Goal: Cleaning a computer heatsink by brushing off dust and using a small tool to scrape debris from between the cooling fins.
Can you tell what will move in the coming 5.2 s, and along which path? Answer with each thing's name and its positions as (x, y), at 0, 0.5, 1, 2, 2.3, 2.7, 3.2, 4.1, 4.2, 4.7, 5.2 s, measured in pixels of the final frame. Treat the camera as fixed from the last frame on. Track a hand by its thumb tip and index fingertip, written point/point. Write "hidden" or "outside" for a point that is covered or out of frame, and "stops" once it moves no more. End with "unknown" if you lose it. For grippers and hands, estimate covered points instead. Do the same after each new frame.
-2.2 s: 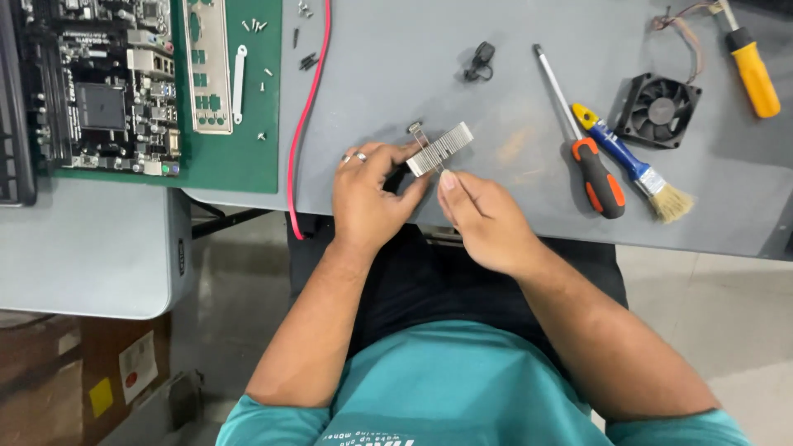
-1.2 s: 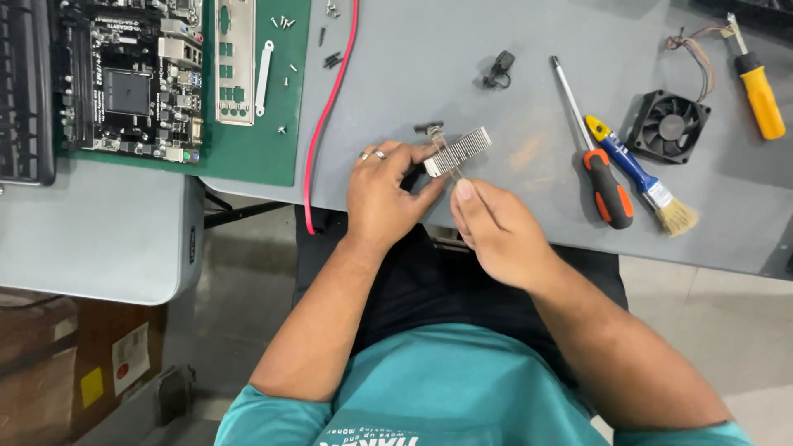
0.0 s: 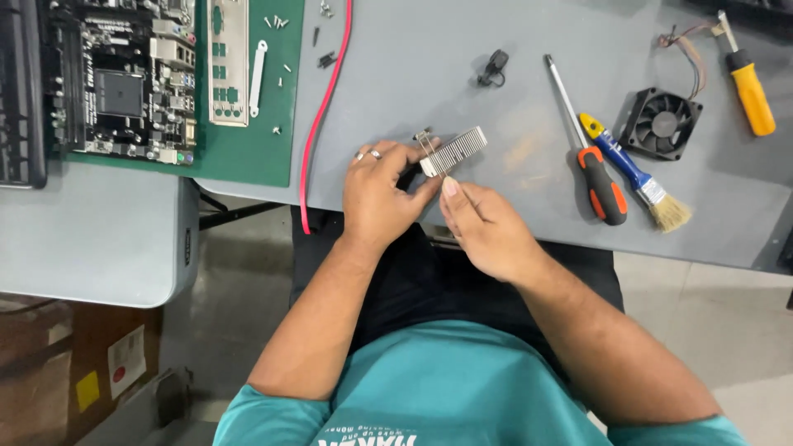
finned aluminum heatsink: (454, 152) (453, 151) (453, 152) (453, 150) (427, 162) (465, 202) (457, 163) (461, 166) stops
metal retention clip with black lever: (435, 160) (435, 155) (438, 163) (530, 128) (571, 168) (572, 147) (466, 165) (463, 160) (461, 157) (473, 158) (478, 151)
left hand: (445, 175)/(422, 163) (444, 171)/(424, 160) (443, 175)/(419, 164) (444, 177)/(441, 143) (424, 170)/(407, 127) (469, 224)/(450, 178) (450, 183)/(434, 165) (453, 180)/(444, 158) stops
right hand: (449, 176)/(452, 228) (450, 175)/(452, 225) (455, 180)/(454, 233) (540, 169)/(510, 218) (573, 194)/(541, 232) (547, 195)/(534, 214) (475, 189)/(465, 236) (476, 184)/(472, 243) (471, 183)/(465, 237) (480, 178)/(478, 235) (485, 175)/(479, 226)

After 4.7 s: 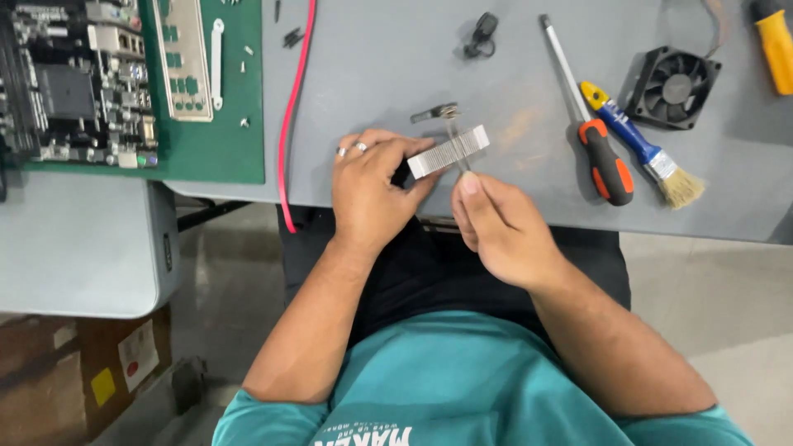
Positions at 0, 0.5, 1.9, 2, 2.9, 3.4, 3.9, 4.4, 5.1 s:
right hand: (467, 166)/(467, 229) (472, 161)/(468, 218) (475, 163)/(478, 218) (474, 164)/(477, 219) (483, 164)/(490, 224) (480, 161)/(484, 217) (478, 160)/(485, 217) (475, 160)/(480, 217) (479, 167)/(484, 228)

